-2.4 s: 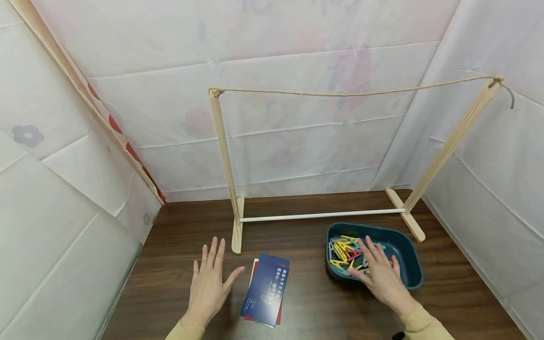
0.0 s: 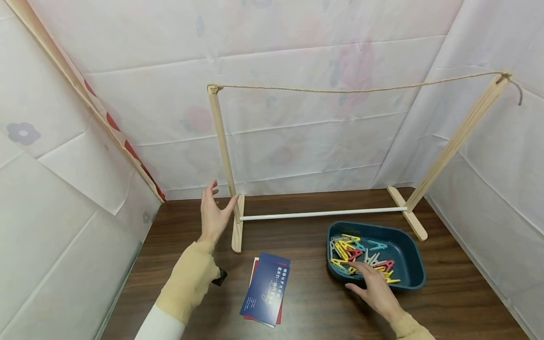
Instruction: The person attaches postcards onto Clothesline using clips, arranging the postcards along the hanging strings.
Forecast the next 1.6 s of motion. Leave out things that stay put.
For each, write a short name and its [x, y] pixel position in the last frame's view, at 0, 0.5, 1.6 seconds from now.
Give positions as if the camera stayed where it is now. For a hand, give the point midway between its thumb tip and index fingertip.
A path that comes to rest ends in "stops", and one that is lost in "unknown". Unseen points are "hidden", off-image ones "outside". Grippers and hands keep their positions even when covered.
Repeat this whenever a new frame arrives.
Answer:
left hand: [219, 189] [218, 170] [219, 160]

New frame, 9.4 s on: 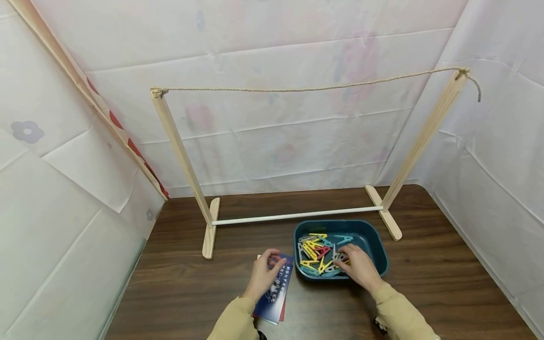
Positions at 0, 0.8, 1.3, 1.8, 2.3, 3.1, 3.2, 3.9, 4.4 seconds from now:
left hand: [276, 257] [288, 259] stops
right hand: [329, 259] [327, 254] [326, 254] [327, 254] [327, 254] [330, 252] [330, 251] [330, 246] [326, 251]

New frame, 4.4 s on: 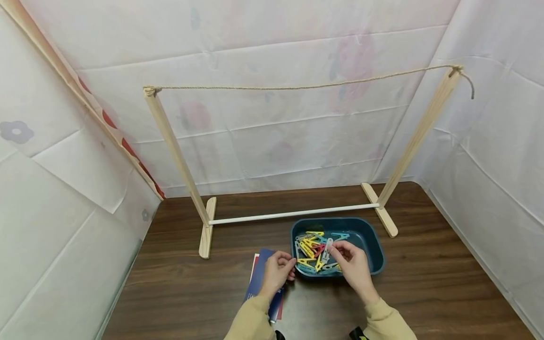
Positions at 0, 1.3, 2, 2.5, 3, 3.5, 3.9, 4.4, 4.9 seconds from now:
gray plastic clip: [327, 250] [322, 253] [318, 255] [317, 259] [318, 264] [320, 264] stops
left hand: [288, 260] [311, 262] [308, 265] [306, 267] [307, 272] [292, 269] [268, 270] [258, 275] [255, 281]
right hand: [322, 249] [322, 256] [322, 259] [320, 253] [319, 260] [321, 262] stops

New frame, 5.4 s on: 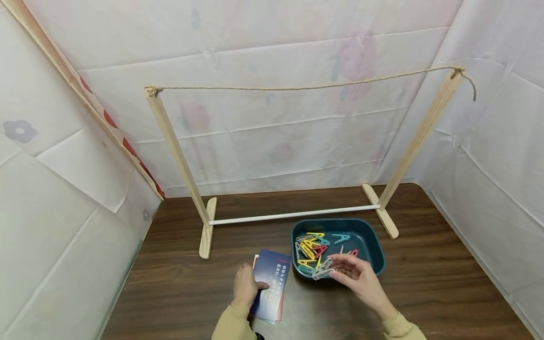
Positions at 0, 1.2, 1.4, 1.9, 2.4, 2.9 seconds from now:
gray plastic clip: [324, 269] [327, 261] [327, 258] [322, 247] [308, 238] hidden
dark blue postcard: [269, 285] [263, 290] [263, 286] [259, 267] [254, 256] hidden
left hand: [252, 282] [247, 281] [248, 279] [241, 265] [237, 254] unknown
right hand: [324, 267] [327, 258] [327, 256] [320, 246] [304, 237] unknown

